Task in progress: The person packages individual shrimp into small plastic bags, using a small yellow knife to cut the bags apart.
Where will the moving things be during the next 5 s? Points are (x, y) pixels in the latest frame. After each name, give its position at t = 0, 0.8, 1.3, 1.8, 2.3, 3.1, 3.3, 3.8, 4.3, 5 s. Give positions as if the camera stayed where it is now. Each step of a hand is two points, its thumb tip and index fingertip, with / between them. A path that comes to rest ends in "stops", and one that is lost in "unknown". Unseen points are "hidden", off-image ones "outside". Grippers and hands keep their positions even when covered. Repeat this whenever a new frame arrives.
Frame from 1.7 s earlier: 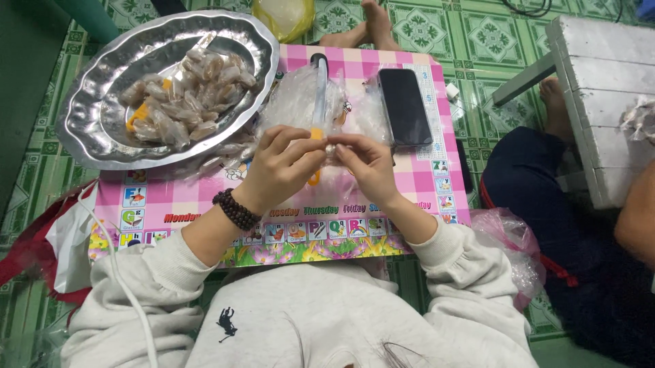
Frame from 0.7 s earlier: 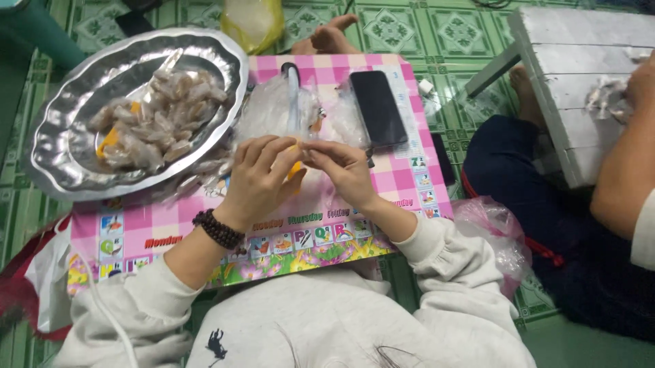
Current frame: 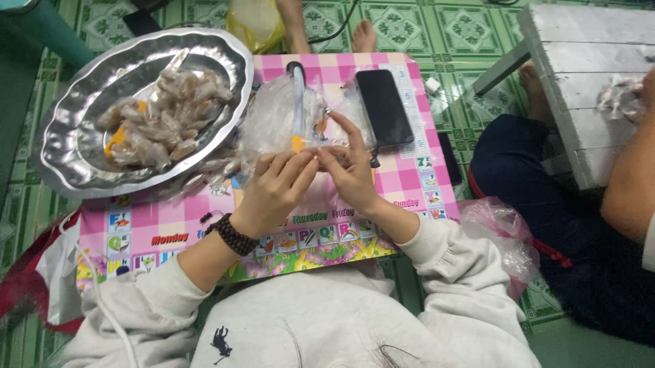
plastic-wrapped shrimp: (316, 154) (304, 159) (303, 152) (308, 155) (311, 159) (299, 164) stops
left hand: (303, 161)/(316, 160) (292, 153)/(295, 148) (291, 151)/(296, 134) (291, 160)/(293, 129) (310, 167)/(300, 162) (305, 171)/(293, 172) (306, 176)/(301, 154) (301, 162)/(292, 176) (297, 161)/(289, 174) (306, 167)/(300, 169)
right hand: (321, 150)/(334, 111) (311, 177)/(325, 112) (317, 167)/(319, 115) (318, 162)/(316, 127) (328, 150)/(322, 155) (312, 158)/(303, 159) (314, 159)/(307, 169) (313, 158)/(307, 163) (308, 161)/(302, 164) (318, 157)/(308, 164)

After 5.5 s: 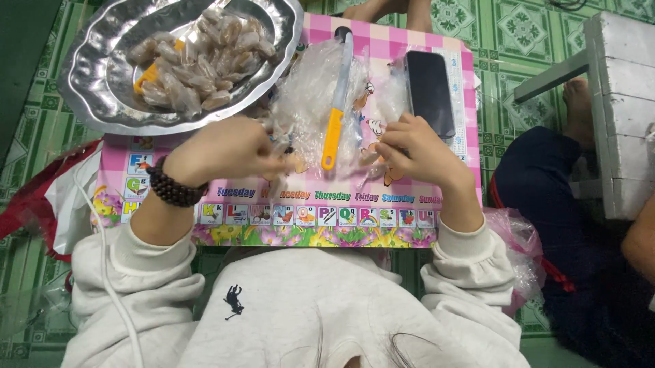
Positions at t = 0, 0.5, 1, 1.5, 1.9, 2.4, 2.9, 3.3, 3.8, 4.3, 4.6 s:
plastic-wrapped shrimp: (368, 157) (367, 178) hidden hidden hidden hidden hidden hidden hidden hidden hidden
plastic-wrapped shrimp: hidden (316, 160) (336, 159) (348, 147) (346, 139) (365, 160) hidden hidden hidden hidden hidden
plastic-wrapped shrimp: hidden hidden hidden hidden hidden hidden (281, 148) (333, 153) (344, 145) (346, 149) (339, 147)
left hand: (288, 161)/(252, 173) (311, 174)/(309, 174) (325, 166)/(332, 167) (337, 150)/(347, 141) (336, 144)/(340, 136) (353, 170)/(360, 151) (287, 164)/(267, 153) (327, 162)/(332, 154) (333, 144)/(337, 136) (331, 158)/(351, 135) (331, 141)/(322, 158)
right hand: (375, 145)/(389, 158) (360, 151)/(358, 122) (343, 160)/(342, 154) (363, 144)/(358, 155) (371, 130)/(360, 130) (372, 118)/(362, 109) (364, 123)/(357, 118) (330, 162)/(327, 138) (352, 144)/(347, 153) (358, 139)/(352, 156) (348, 145)/(342, 133)

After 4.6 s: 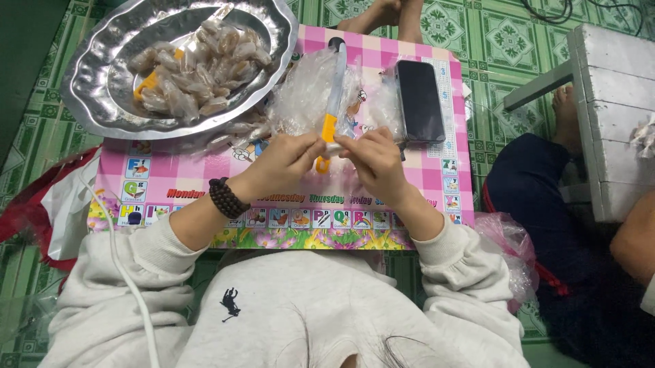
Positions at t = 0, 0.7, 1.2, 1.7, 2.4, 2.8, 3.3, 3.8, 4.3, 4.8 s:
yellow-handled knife: (333, 107) (333, 107) (333, 107) (333, 107) (333, 107) (333, 107) (333, 107) (328, 114) (331, 134) (331, 134)
small shrimp piece: hidden hidden hidden hidden (329, 149) (335, 148) (333, 149) (332, 148) (330, 148) (346, 145)
small clear plastic bag: hidden hidden hidden hidden hidden hidden (307, 90) (307, 90) (317, 84) (318, 97)
left hand: (325, 144)/(316, 161) (329, 159)/(340, 133) (202, 78)/(202, 64) (204, 82)/(187, 79) (330, 153)/(329, 147) (319, 138)/(322, 111) (320, 129)/(312, 104) (312, 122)/(314, 100) (306, 119)/(306, 77) (297, 109)/(296, 94)
right hand: (342, 147)/(335, 136) (349, 142)/(344, 154) (354, 150)/(349, 148) (355, 136)/(350, 132) (340, 159)/(332, 146) (342, 151)/(341, 145) (341, 153)/(337, 146) (341, 150)/(336, 146) (340, 150)/(334, 146) (353, 144)/(354, 136)

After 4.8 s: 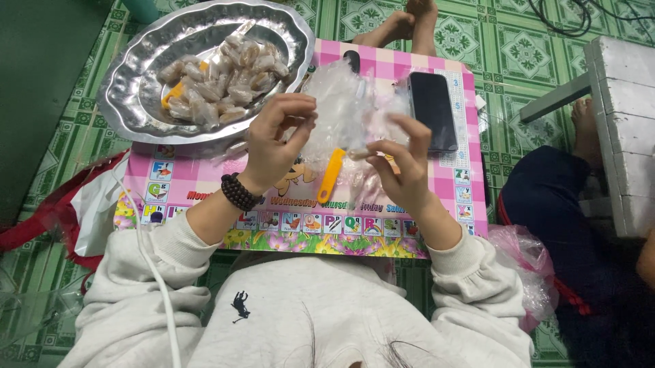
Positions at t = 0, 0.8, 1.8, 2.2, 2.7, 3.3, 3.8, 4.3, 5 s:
yellow-handled knife: (343, 143) (343, 143) (343, 143) (343, 143) (343, 143) (348, 143) (353, 134) (336, 115) (330, 119)
small shrimp piece: (359, 153) (352, 151) (362, 150) (354, 150) (353, 152) (399, 126) (408, 124) (416, 122) (370, 145)
small clear plastic bag: (334, 107) (342, 139) (362, 147) (359, 148) (362, 156) (408, 124) (418, 123) (424, 122) (377, 145)
left hand: (313, 118)/(313, 104) (344, 160)/(330, 96) (362, 183)/(360, 146) (346, 152)/(354, 150) (344, 153)/(345, 151) (344, 177)/(345, 148) (323, 150)/(324, 118) (322, 137)/(331, 120) (354, 155)/(367, 145)
right hand: (366, 152)/(368, 144) (359, 155)/(359, 147) (371, 144)/(371, 138) (371, 140)/(368, 139) (351, 164)/(356, 150) (415, 123)/(420, 119) (426, 122)/(431, 118) (433, 120)/(438, 117) (379, 140)/(382, 134)

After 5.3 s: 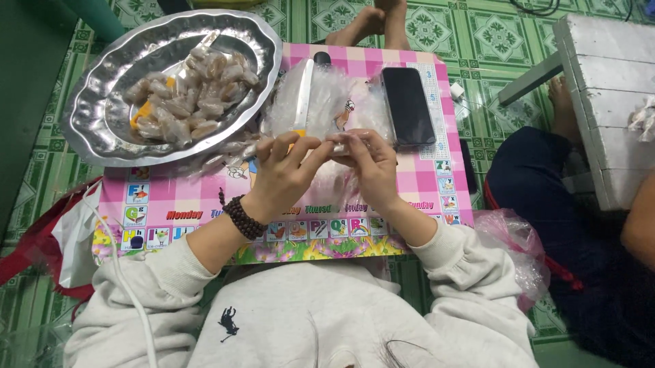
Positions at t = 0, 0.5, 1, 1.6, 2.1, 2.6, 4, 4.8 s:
small shrimp piece: (340, 148) (336, 145) (337, 144) (334, 143) (332, 146) (330, 147) (325, 143) (333, 162)
small clear plastic bag: (346, 147) (344, 142) (344, 138) (343, 138) (344, 139) (333, 148) (330, 137) (333, 162)
left hand: (330, 146)/(331, 140) (317, 144)/(330, 127) (325, 147)/(332, 126) (325, 148)/(327, 143) (328, 151)/(326, 139) (323, 149)/(324, 144) (321, 151)/(324, 119) (326, 164)/(327, 148)
right hand: (355, 138)/(344, 135) (343, 151)/(340, 117) (341, 149)/(348, 122) (337, 146)/(351, 118) (339, 147)/(353, 119) (337, 149)/(339, 130) (338, 159)/(345, 125) (335, 159)/(334, 163)

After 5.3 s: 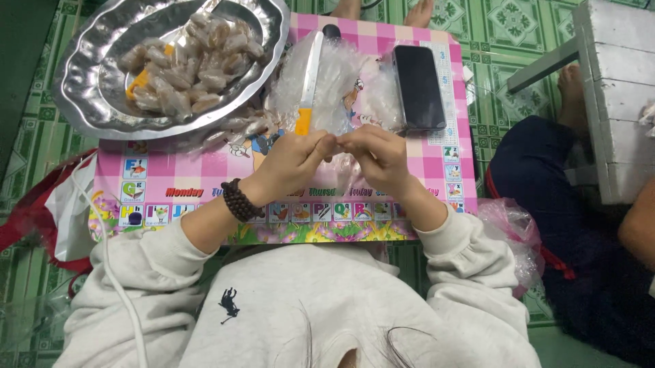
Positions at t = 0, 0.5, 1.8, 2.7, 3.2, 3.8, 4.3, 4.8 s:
small shrimp piece: (338, 144) (336, 141) (336, 147) (335, 144) (372, 122) hidden hidden hidden
small clear plastic bag: (338, 144) (336, 141) (336, 147) (335, 144) (372, 122) hidden hidden hidden
small shrimp piece: hidden hidden hidden hidden hidden hidden (222, 62) (327, 131)
left hand: (332, 136)/(324, 158) (332, 140)/(322, 149) (344, 152)/(330, 141) (331, 143)/(318, 152) (282, 111)/(285, 97) (229, 88)/(212, 74) (242, 77)/(228, 62) (326, 148)/(328, 136)
right hand: (347, 137)/(338, 142) (343, 134)/(334, 134) (350, 133)/(348, 154) (340, 137)/(335, 144) (390, 102)/(384, 121) (360, 119)/(357, 109) (362, 124)/(357, 117) (358, 133)/(361, 103)

